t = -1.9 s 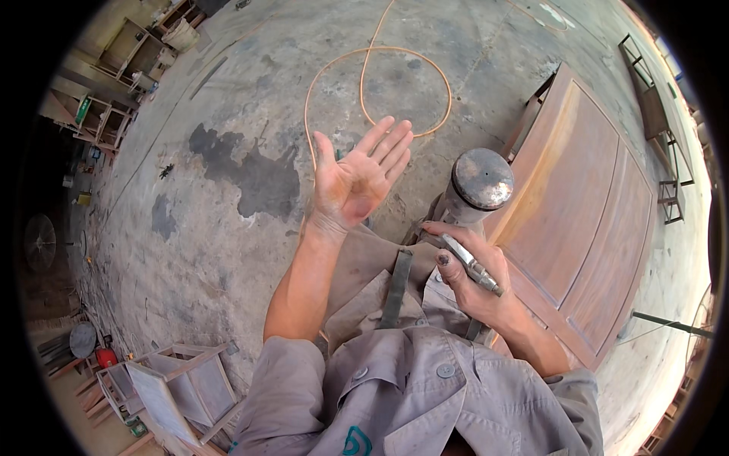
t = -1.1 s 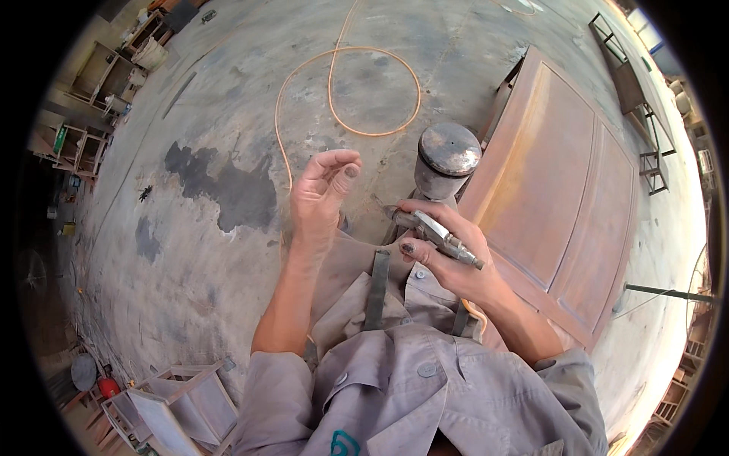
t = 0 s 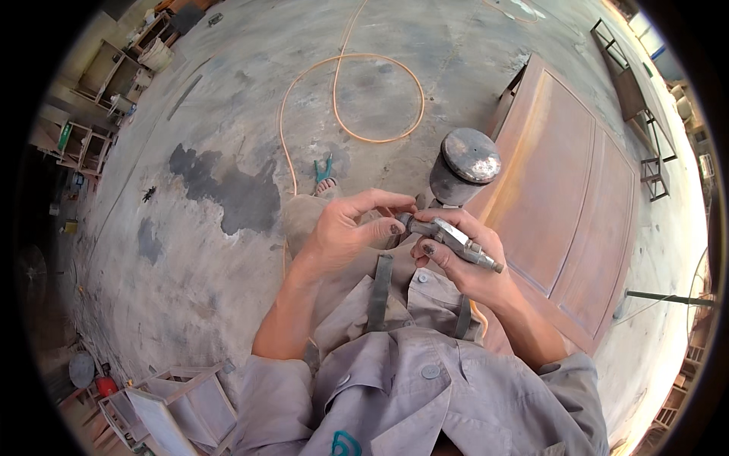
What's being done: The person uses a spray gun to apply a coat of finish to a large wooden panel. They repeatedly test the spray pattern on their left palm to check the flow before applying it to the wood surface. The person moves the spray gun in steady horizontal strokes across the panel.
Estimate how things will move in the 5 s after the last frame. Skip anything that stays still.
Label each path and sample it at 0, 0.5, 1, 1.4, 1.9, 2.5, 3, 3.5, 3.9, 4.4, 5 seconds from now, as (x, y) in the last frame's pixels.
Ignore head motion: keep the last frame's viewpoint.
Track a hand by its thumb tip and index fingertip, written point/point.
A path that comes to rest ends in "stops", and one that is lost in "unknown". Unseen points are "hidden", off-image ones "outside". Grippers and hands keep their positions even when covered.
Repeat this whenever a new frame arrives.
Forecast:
metal spray gun with paint cup: (450, 207) (418, 232) (428, 223) (421, 229) (425, 235) (434, 228) (446, 231) (562, 242) (550, 245) (538, 257) (529, 268)
left hand: (386, 217)/(401, 192) (296, 153)/(382, 144) (308, 156)/(395, 148) unknown
right hand: (424, 245)/(419, 218) (396, 279)/(386, 249) (399, 268)/(392, 236) (397, 277)/(388, 246) (403, 279)/(393, 251) (409, 272)/(400, 244) (421, 269)/(416, 240) (545, 251)/(543, 238) (537, 253)/(534, 243) (528, 264)/(522, 255) (517, 279)/(516, 268)

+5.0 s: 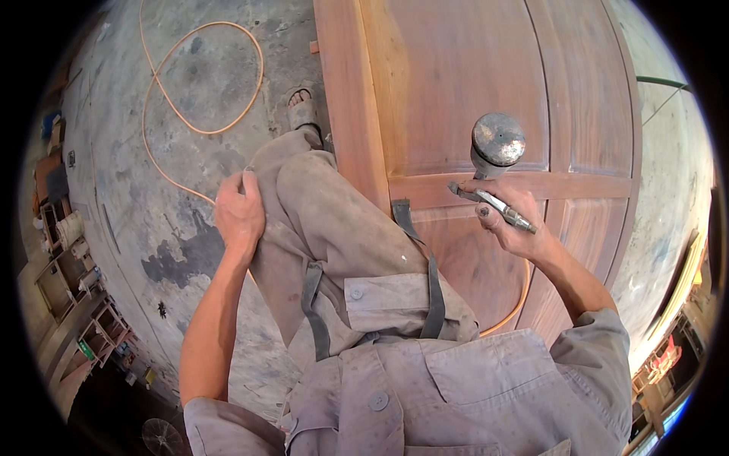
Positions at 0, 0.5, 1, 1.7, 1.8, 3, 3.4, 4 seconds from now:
metal spray gun with paint cup: (490, 174) (497, 135) (486, 168) (475, 166) (476, 160) (491, 104) (495, 93) (495, 74)
right hand: (478, 206)/(469, 185) (482, 163)/(470, 145) (472, 199)/(463, 177) (468, 195)/(455, 177) (467, 188)/(454, 172) (479, 131)/(464, 119) (486, 115)/(471, 112) (483, 98)/(470, 89)

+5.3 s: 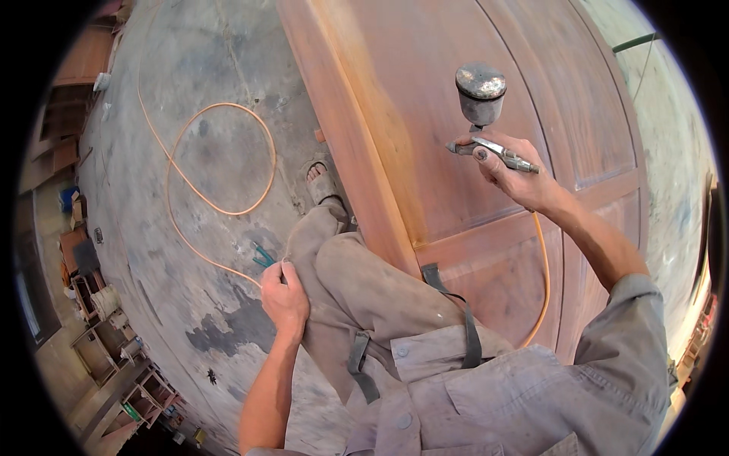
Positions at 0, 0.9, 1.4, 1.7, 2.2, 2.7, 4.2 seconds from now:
metal spray gun with paint cup: (480, 125) (465, 117) (482, 126) (485, 145) (494, 138) (489, 165) (442, 76)
left hand: (286, 264)/(286, 266) (286, 264)/(287, 266) (286, 264)/(285, 264) (287, 264)/(286, 265) (287, 263)/(288, 265) (287, 261)/(287, 263) (299, 131)/(311, 137)
right hand: (475, 151)/(463, 146) (460, 145)/(450, 137) (475, 153)/(463, 145) (482, 173)/(469, 165) (485, 168)/(473, 159) (479, 193)/(466, 182) (438, 100)/(428, 103)

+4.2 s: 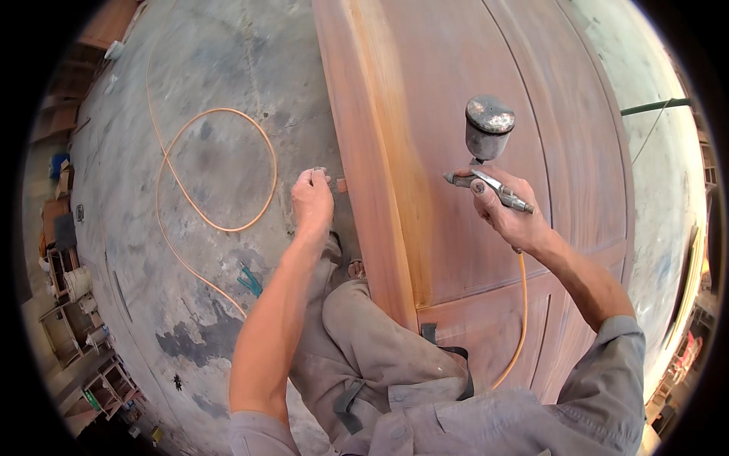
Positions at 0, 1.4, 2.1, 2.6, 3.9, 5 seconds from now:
metal spray gun with paint cup: (483, 157) (496, 147) (499, 143) (511, 168) (472, 56) (473, 55)
left hand: (315, 168)/(324, 174) (333, 128)/(341, 152) (332, 126)/(336, 148) (333, 126)/(336, 148) (337, 131)/(343, 155) (337, 132)/(342, 154)
right hand: (476, 184)/(461, 179) (488, 174)/(475, 165) (492, 168)/(477, 163) (504, 192)/(489, 182) (461, 67)/(452, 75) (464, 62)/(454, 73)

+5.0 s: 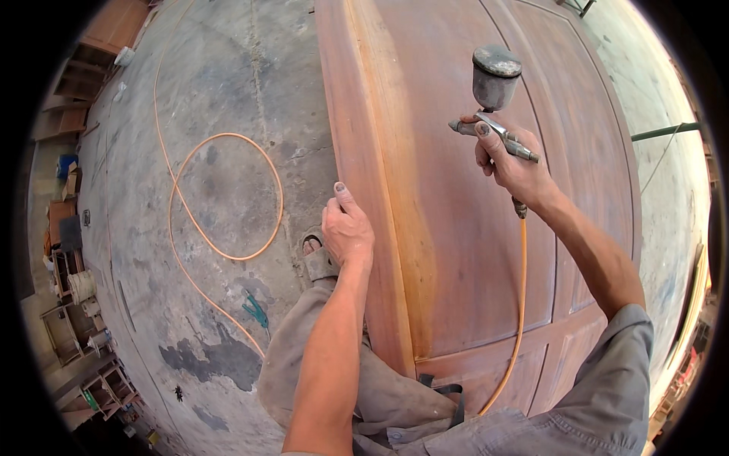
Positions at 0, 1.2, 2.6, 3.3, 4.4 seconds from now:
metal spray gun with paint cup: (489, 111) (469, 129) (476, 142) (467, 139) (461, 106)
right hand: (478, 123)/(466, 129) (455, 148)/(449, 155) (465, 164)/(457, 166) (455, 161)/(446, 163) (446, 124)/(441, 131)

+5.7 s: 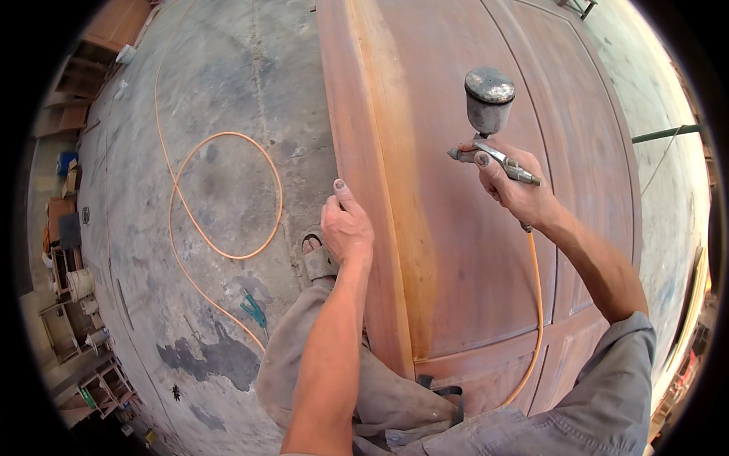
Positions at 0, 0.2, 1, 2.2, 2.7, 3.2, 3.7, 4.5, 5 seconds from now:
metal spray gun with paint cup: (485, 133) (488, 128) (494, 177) (492, 159) (480, 108) (473, 103) (471, 102) (475, 82) (480, 118)
right hand: (478, 153)/(467, 158) (479, 147)/(465, 145) (490, 201)/(477, 198) (488, 186)/(474, 183) (470, 124)/(460, 132) (462, 122)/(455, 129) (462, 120)/(454, 127) (464, 102)/(450, 95) (472, 133)/(459, 139)

